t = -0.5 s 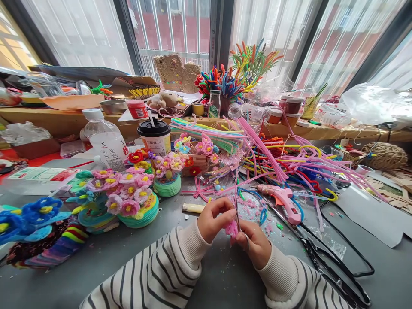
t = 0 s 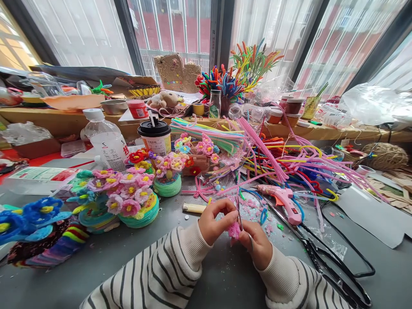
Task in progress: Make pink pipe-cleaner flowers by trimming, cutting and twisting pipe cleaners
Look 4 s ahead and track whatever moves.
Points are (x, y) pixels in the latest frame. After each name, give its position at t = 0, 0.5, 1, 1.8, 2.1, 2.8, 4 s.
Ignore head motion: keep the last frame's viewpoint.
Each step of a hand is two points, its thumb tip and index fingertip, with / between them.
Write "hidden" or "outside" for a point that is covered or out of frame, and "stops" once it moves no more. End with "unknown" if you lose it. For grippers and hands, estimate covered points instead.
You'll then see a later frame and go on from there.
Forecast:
pink pipe-cleaner flower with stem: (234, 230) (230, 228) (231, 231) (230, 229) (231, 232) (230, 229) (229, 239)
left hand: (239, 214)/(233, 220) (236, 208)/(232, 213) (236, 209)/(232, 217) (232, 209)/(228, 216) (234, 210)/(230, 218) (233, 208)/(230, 216) (233, 216)/(228, 221)

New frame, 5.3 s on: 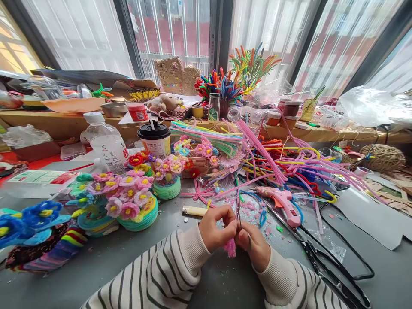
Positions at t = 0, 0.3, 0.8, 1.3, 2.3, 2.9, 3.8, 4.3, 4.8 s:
left hand: (236, 223)/(230, 228) (236, 221)/(230, 227) (240, 216)/(235, 225) (240, 217)/(230, 223) (241, 216)/(229, 223) (241, 218)/(231, 224) (241, 222)/(230, 227) stops

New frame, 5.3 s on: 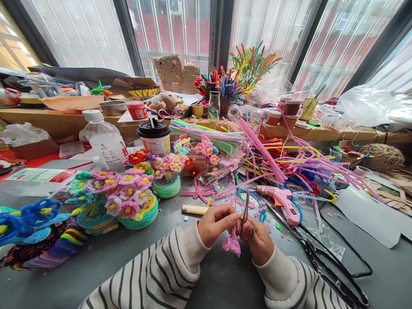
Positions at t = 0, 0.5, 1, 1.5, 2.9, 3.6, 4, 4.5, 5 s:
pink pipe-cleaner flower with stem: (232, 243) (225, 245) (227, 245) (226, 254) (220, 254) (224, 260) (225, 242) (213, 180) (213, 183)
left hand: (241, 215)/(236, 228) (243, 218)/(240, 235) (245, 221)/(239, 236) (244, 219)/(236, 227) (239, 219)/(228, 225) (243, 222)/(230, 228) (231, 204)/(229, 215) (221, 197)/(226, 191) (229, 202)/(215, 198)
right hand: (245, 226)/(237, 237) (248, 231)/(238, 239) (244, 225)/(238, 236) (241, 231)/(235, 241) (241, 232)/(233, 237) (237, 229)/(241, 243) (242, 222)/(242, 239) (248, 214)/(246, 233) (232, 220)/(236, 227)

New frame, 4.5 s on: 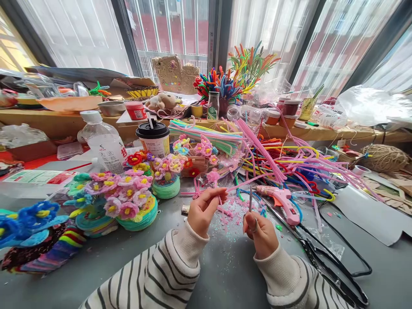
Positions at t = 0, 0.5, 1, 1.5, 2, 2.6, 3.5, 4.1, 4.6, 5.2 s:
pink pipe-cleaner flower with stem: (213, 180) (213, 184) (221, 178) (219, 181) (227, 183) (235, 186) (238, 190) (235, 186) (232, 187) (235, 191)
small metal scissors: (250, 210) (247, 213) (235, 218) (240, 216) (237, 215) (235, 221) (237, 221) (238, 219) (240, 216) (238, 220)
left hand: (221, 198)/(226, 191) (229, 202)/(215, 198) (225, 197)/(222, 196) (227, 200)/(222, 197) (232, 203)/(220, 193) (234, 206)/(221, 196) (238, 210)/(222, 204) (237, 207)/(230, 209) (238, 210)/(231, 214) (242, 216)/(232, 220)
right hand: (248, 214)/(247, 234) (233, 220)/(236, 227) (225, 232)/(233, 242) (228, 225)/(233, 233) (228, 229)/(235, 239) (234, 238)/(230, 244) (234, 235)/(234, 245) (229, 229)/(246, 240) (233, 228)/(230, 237) (229, 235)/(237, 244)

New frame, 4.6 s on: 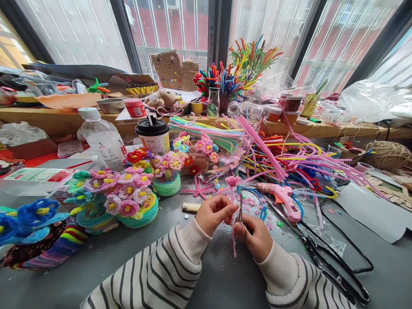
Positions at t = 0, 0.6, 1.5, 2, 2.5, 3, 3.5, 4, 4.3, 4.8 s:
pink pipe-cleaner flower with stem: (232, 185) (236, 188) (238, 186) (241, 189) (235, 188) (237, 187) (239, 187) (237, 185) (234, 183) (242, 186)
left hand: (239, 207)/(231, 211) (243, 213)/(233, 217) (241, 210)/(231, 214) (243, 215)/(232, 218) (242, 214)/(232, 217) (240, 209)/(237, 216) (240, 210)/(237, 218) (239, 207)/(237, 216) (240, 208)/(233, 212) (241, 210)/(233, 214)
right hand: (233, 225)/(230, 233) (229, 232)/(238, 241) (234, 229)/(240, 241) (237, 232)/(234, 239) (232, 229)/(248, 238) (239, 230)/(238, 240) (240, 231)/(234, 243) (234, 228)/(245, 241) (236, 225)/(241, 240) (239, 236)/(232, 241)

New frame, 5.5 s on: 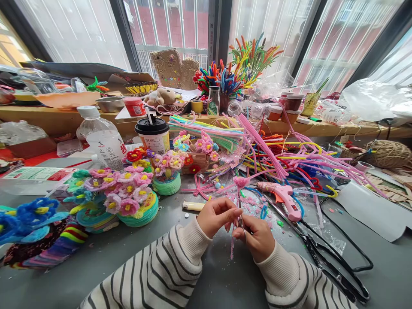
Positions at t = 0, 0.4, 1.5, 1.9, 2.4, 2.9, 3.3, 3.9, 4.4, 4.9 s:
left hand: (242, 211)/(235, 217) (238, 210)/(241, 220) (239, 210)/(240, 220) (240, 211)/(239, 221) (239, 210)/(239, 219) (239, 207)/(239, 220) stops
right hand: (234, 230)/(238, 235) (238, 234)/(236, 239) (234, 231)/(242, 240) (245, 238)/(237, 240) (238, 232)/(240, 238) (238, 240)/(233, 239) (233, 235)/(241, 239) (237, 239)/(237, 239) (231, 232)/(246, 238) (240, 240)/(232, 242)

